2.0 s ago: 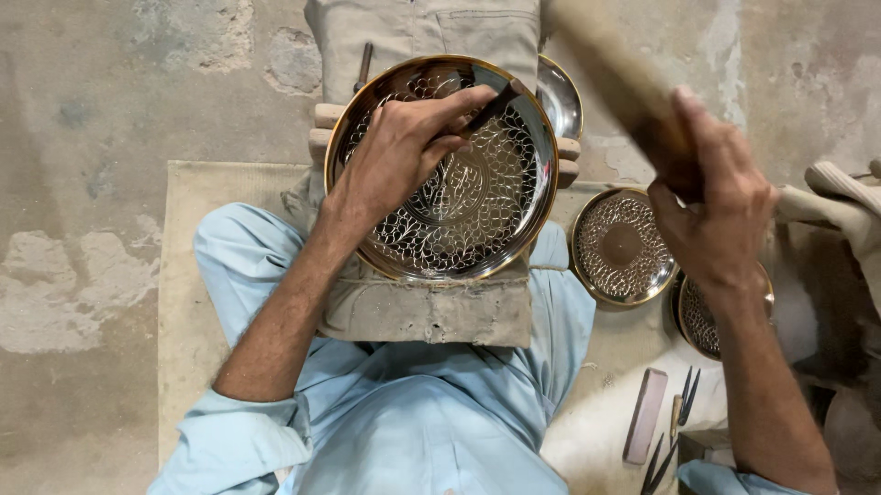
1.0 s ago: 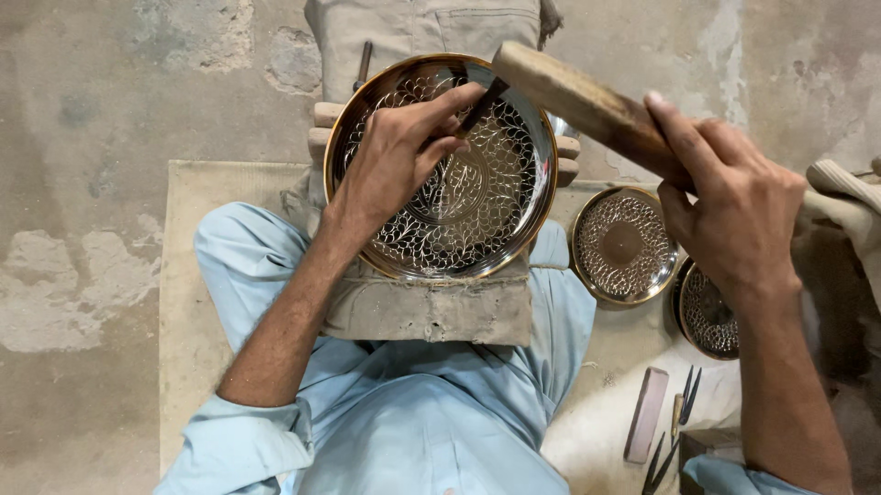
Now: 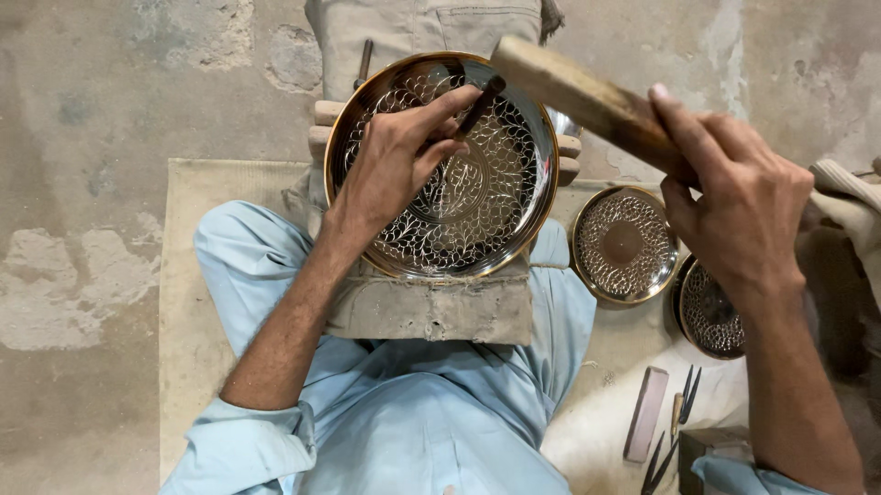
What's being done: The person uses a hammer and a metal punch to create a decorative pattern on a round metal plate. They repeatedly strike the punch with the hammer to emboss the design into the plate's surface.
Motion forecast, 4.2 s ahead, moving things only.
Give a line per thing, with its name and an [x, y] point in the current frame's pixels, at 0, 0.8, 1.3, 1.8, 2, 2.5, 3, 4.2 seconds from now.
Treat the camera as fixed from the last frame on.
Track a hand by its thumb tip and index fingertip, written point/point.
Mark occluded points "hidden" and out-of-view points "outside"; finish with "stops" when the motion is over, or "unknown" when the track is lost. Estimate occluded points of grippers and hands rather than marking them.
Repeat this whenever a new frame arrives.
long wooden mallet stick: [643, 129] [630, 142] [641, 128] [653, 54] [656, 49] [641, 47] [643, 58] [651, 63]
dark metal punch: [474, 113] [440, 105] stops
left hand: [457, 143]/[476, 92] [445, 126]/[433, 75] [449, 129]/[435, 79] [449, 130]/[428, 83] [450, 131]/[422, 82] [443, 130]/[422, 80] [448, 132]/[423, 85] [450, 140]/[428, 90]
right hand: [668, 168]/[664, 92] [664, 186]/[643, 114] [654, 150]/[619, 95] [676, 92]/outside [661, 89]/outside [678, 89]/outside [675, 98]/[640, 16] [666, 108]/[654, 2]

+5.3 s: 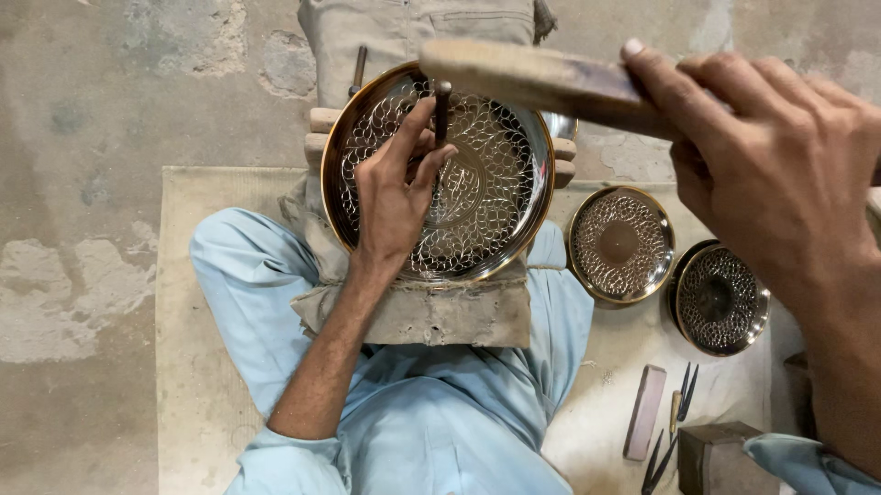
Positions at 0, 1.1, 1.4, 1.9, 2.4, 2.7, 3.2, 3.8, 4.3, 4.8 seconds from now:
long wooden mallet stick: [647, 99] [692, 283] [645, 203] [631, 213] [595, 218] [588, 212] [604, 202] [621, 201] [637, 155] [632, 85]
dark metal punch: [440, 125] [497, 122] [510, 144] [511, 152] [510, 157] [509, 158] [504, 148] [503, 151] [480, 120] [439, 107]
left hand: [448, 147]/[434, 99] [475, 146]/[503, 100] [483, 161]/[523, 130] [481, 168]/[528, 135] [480, 166]/[525, 138] [484, 167]/[526, 137] [473, 154]/[517, 126] [470, 157]/[520, 131] [459, 142]/[484, 92] [445, 128]/[439, 87]
right hand: [676, 136]/[644, 56] [539, 305]/[563, 292] [564, 273]/[581, 260] [570, 254]/[604, 237] [569, 258]/[597, 238] [570, 259]/[598, 240] [577, 248]/[603, 235] [589, 244]/[620, 225] [605, 207]/[662, 155] [664, 99]/[612, 51]

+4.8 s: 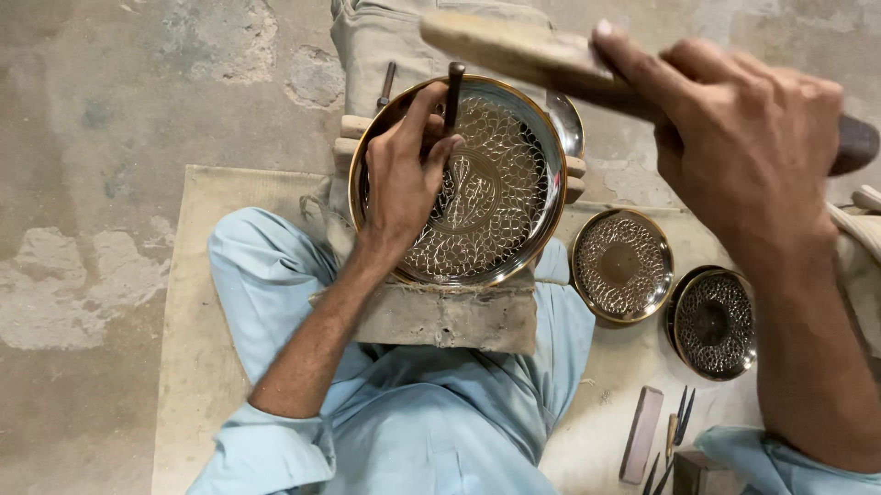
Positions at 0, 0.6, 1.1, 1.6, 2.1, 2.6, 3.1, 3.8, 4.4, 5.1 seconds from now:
long wooden mallet stick: [640, 87] [613, 63] [598, 39] [614, 58] [645, 102] [644, 158] [595, 207] [645, 112] [621, 158] [595, 207]
dark metal punch: [450, 109] [428, 122] [431, 125] [439, 121] [468, 118] [495, 135] [503, 145] [456, 120] [493, 131] [513, 158]
left hand: [455, 130]/[452, 89] [449, 140]/[421, 99] [449, 144]/[418, 99] [458, 140]/[434, 99] [464, 131]/[471, 92] [477, 157]/[503, 115] [475, 156]/[513, 131] [460, 143]/[456, 93] [476, 161]/[501, 109] [484, 164]/[534, 141]
right hand: [670, 102]/[622, 52] [639, 88]/[582, 9] [643, 77]/[617, 14] [637, 74]/[599, 23] [645, 146]/[660, 55] [631, 220]/[666, 157] [598, 256]/[620, 197] [632, 162]/[661, 75] [648, 202]/[649, 135] [591, 253]/[625, 210]

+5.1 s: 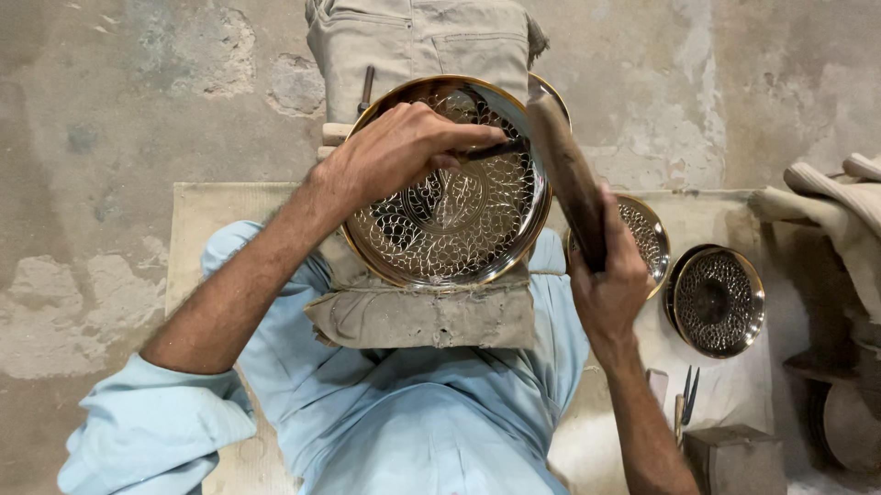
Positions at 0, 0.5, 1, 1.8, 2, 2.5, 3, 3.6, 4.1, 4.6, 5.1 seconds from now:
long wooden mallet stick: [577, 195] [595, 213] [608, 219] [575, 208] [567, 204] [579, 196] [619, 165] [562, 168] [568, 200] [597, 116] [579, 62]
dark metal punch: [489, 151] [486, 159] [483, 160] [481, 162] [479, 159] [474, 153] [461, 140] [383, 137] [416, 114] [418, 128] [419, 131]
left hand: [460, 159]/[507, 133] [449, 160]/[501, 138] [445, 160]/[500, 140] [444, 166]/[490, 143] [441, 163]/[490, 140] [437, 163]/[485, 134] [442, 164]/[470, 116] [398, 156]/[377, 114] [433, 136]/[413, 97] [442, 144]/[413, 109] [442, 145]/[417, 115]
right hand: [578, 243]/[606, 196] [580, 249]/[623, 205] [571, 248]/[608, 218] [566, 243]/[598, 200] [565, 241]/[593, 200] [575, 235]/[607, 182] [600, 206]/[633, 145] [535, 213]/[556, 189] [539, 241]/[562, 211] [592, 175]/[620, 94] [595, 64]/[552, 23]

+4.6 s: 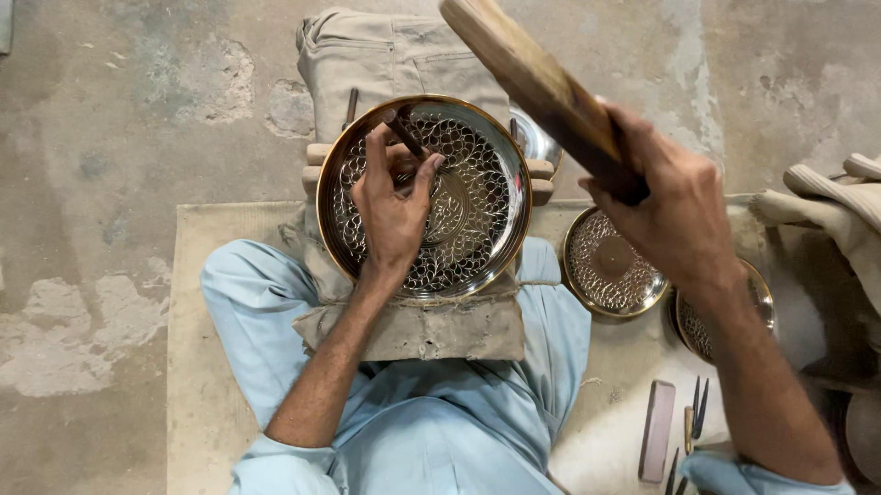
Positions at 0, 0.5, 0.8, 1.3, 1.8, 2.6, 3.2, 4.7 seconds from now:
long wooden mallet stick: [585, 124] [555, 79] [614, 79] [625, 81] [635, 99] [605, 95] [622, 171] [624, 179]
dark metal punch: [410, 143] [411, 146] [414, 148] [418, 146] [426, 143] [436, 140] [479, 144] [485, 145]
left hand: [434, 157]/[404, 125] [434, 158]/[408, 130] [435, 155]/[411, 138] [438, 155]/[410, 130] [441, 158]/[416, 122] [448, 156]/[434, 120] [462, 171]/[485, 130] [465, 171]/[491, 128]
right hand: [584, 181]/[606, 102] [572, 80]/[525, 45] [555, 71]/[506, 44] [593, 90]/[538, 66] [614, 94]/[569, 61] [627, 133]/[598, 43] [633, 206]/[647, 137] [626, 210]/[651, 151]

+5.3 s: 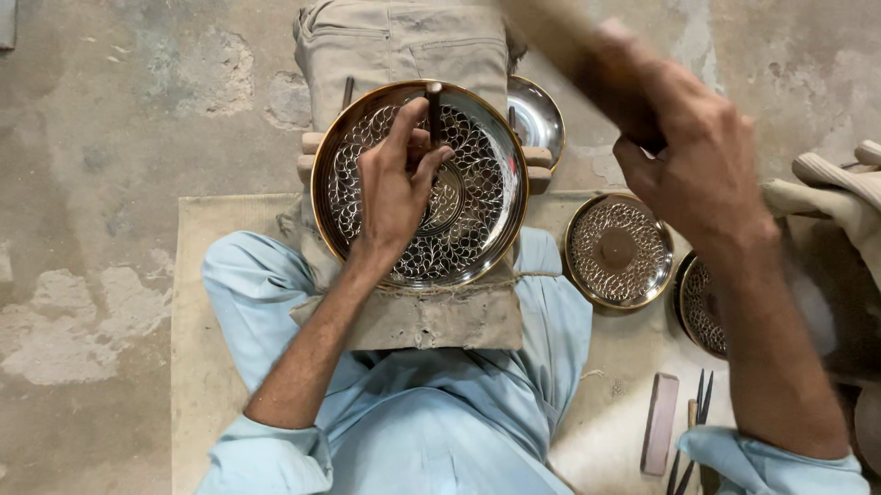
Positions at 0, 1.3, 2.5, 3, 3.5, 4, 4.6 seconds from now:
long wooden mallet stick: [626, 89] [635, 133] [559, 70] [529, 63] [558, 76] [609, 87] [514, 81]
dark metal punch: [435, 122] [469, 125] [413, 131] [412, 134] [410, 137] [414, 141] [414, 144]
left hand: [442, 146]/[430, 102] [455, 148]/[473, 115] [428, 145]/[408, 115] [430, 147]/[414, 120] [432, 150]/[409, 122] [434, 152]/[412, 126] [438, 154]/[418, 136]
right hand: [623, 132]/[623, 44] [636, 179]/[655, 102] [586, 71]/[528, 38] [574, 86]/[523, 14] [580, 67]/[520, 34] [589, 80]/[508, 45] [541, 88]/[485, 20]

